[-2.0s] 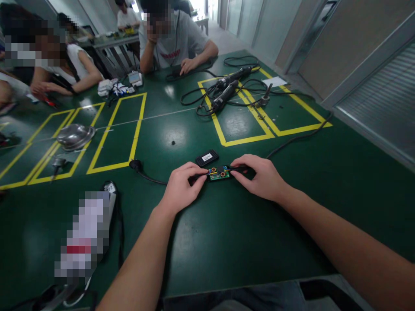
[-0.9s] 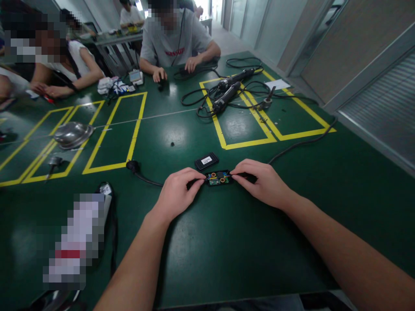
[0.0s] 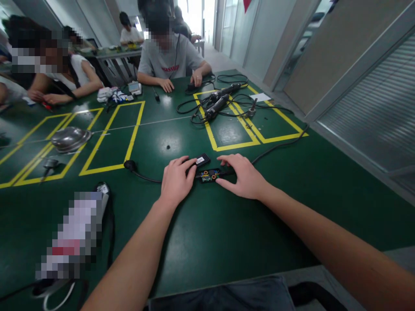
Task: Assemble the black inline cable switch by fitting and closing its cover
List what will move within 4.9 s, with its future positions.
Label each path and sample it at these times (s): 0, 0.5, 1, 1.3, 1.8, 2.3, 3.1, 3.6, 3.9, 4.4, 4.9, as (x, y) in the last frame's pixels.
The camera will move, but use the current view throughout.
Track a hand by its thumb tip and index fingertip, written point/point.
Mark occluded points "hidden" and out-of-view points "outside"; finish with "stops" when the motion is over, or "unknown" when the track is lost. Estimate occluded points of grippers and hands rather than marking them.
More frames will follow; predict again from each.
black switch cover with white label: (200, 161) (206, 164) (208, 166) (207, 166) (195, 159) (197, 159) (197, 159) (197, 159) (197, 159) (198, 159) (204, 157)
left hand: (194, 167)/(197, 160) (199, 171)/(201, 162) (200, 174)/(204, 165) (201, 173)/(205, 165) (189, 164)/(186, 162) (198, 172)/(198, 173) (198, 172)/(198, 175) (195, 172)/(199, 174) (195, 172)/(199, 173) (190, 162)/(194, 160) (195, 165)/(197, 155)
right hand: (217, 179)/(215, 162) (208, 177)/(209, 158) (209, 173)/(209, 164) (209, 173)/(209, 165) (215, 171)/(215, 166) (217, 169)/(216, 170) (218, 169)/(217, 170) (218, 167)/(218, 169) (217, 168)/(218, 170) (218, 168)/(216, 169) (217, 165)/(216, 145)

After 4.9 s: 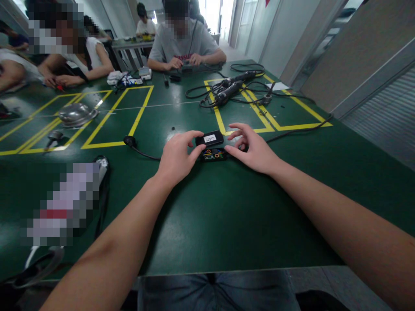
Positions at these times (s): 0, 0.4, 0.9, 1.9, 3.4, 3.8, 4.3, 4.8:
black switch cover with white label: (209, 139) (214, 151) (215, 151) (215, 151) (215, 151) (196, 142) stops
left hand: (199, 147)/(201, 137) (205, 155)/(209, 149) (207, 158)/(209, 149) (207, 162)/(211, 149) (209, 158)/(210, 145) (193, 146)/(191, 142) (202, 157)/(201, 158) (204, 158)/(202, 159)
right hand: (223, 149)/(223, 128) (221, 155)/(220, 145) (219, 159)/(219, 151) (219, 159)/(220, 151) (219, 158)/(218, 151) (223, 154)/(226, 154) stops

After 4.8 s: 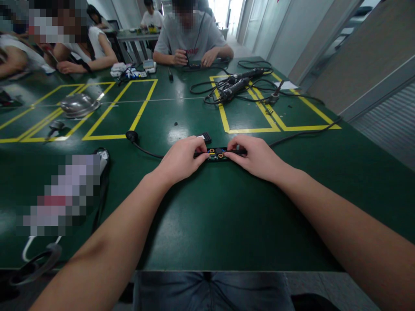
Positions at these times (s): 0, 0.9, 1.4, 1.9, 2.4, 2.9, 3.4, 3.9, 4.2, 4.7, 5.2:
black switch cover with white label: (202, 138) (202, 138) (202, 138) (202, 138) (201, 139) (204, 135) (217, 152) (217, 151) (210, 141) (202, 140) (202, 140)
left hand: (205, 156)/(203, 156) (203, 154)/(204, 156) (202, 155)/(203, 157) (204, 153)/(205, 155) (198, 145)/(203, 142) (196, 143)/(201, 138) (206, 157)/(214, 153) (211, 158)/(217, 153) (202, 147)/(208, 141) (203, 151)/(205, 154) (204, 156)/(204, 156)
right hand: (224, 155)/(228, 155) (225, 153)/(228, 156) (224, 153)/(228, 156) (225, 155)/(226, 156) (219, 167)/(218, 146) (219, 163)/(217, 140) (218, 159)/(215, 151) (219, 160)/(217, 151) (222, 157)/(220, 138) (227, 155)/(231, 153) (224, 155)/(228, 155)

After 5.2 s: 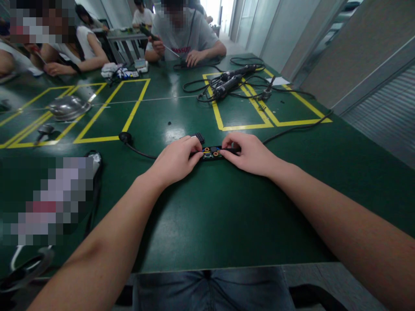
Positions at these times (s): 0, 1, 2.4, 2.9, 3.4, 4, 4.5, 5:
black switch cover with white label: (198, 138) (198, 138) (213, 147) (213, 150) (213, 150) (215, 145) (188, 138) (188, 136)
left hand: (200, 154)/(200, 154) (201, 152)/(201, 155) (206, 150)/(207, 148) (208, 158)/(210, 148) (207, 159)/(210, 147) (208, 152)/(210, 144) (189, 140)/(191, 139) (203, 155)/(201, 152)
right hand: (219, 153)/(224, 152) (220, 152)/(225, 155) (215, 156)/(213, 145) (215, 158)/(216, 151) (216, 160)/(217, 151) (215, 158)/(214, 144) (221, 154)/(222, 151) (221, 155)/(226, 153)

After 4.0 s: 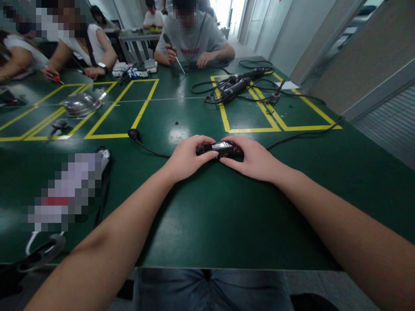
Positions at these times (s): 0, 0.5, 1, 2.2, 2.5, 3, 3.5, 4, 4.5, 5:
black switch cover with white label: (220, 147) (194, 139) stops
left hand: (213, 153)/(215, 145) (194, 141)/(197, 140) (207, 155)/(205, 153) (203, 156)/(204, 159) stops
right hand: (220, 159)/(218, 146) (226, 156)/(227, 153) (226, 157)/(231, 155) stops

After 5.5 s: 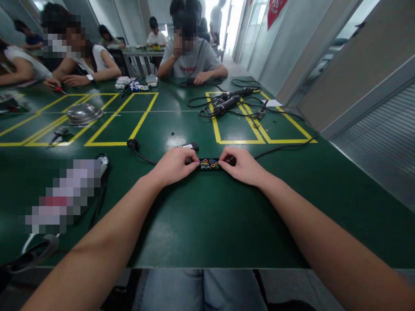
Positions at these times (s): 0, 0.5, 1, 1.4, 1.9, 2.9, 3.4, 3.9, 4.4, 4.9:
black switch cover with white label: (188, 147) (188, 147) (188, 147) (188, 149) (194, 144) (211, 159) (210, 160) (210, 160) (209, 162) (193, 150)
left hand: (196, 164)/(196, 166) (199, 164)/(200, 166) (197, 165)/(198, 167) (190, 152)/(193, 145) (190, 152)/(194, 140) (206, 166)/(209, 158) (205, 166)/(208, 159) (204, 169)/(209, 159) (204, 170)/(211, 161) (189, 155)/(186, 154)
right hand: (218, 163)/(221, 165) (221, 164)/(224, 166) (220, 165)/(221, 166) (219, 165)/(215, 160) (217, 164)/(213, 148) (210, 167)/(209, 158) (210, 167)/(209, 160) (209, 168)/(209, 160) (208, 170)/(210, 162) (214, 163)/(217, 161)

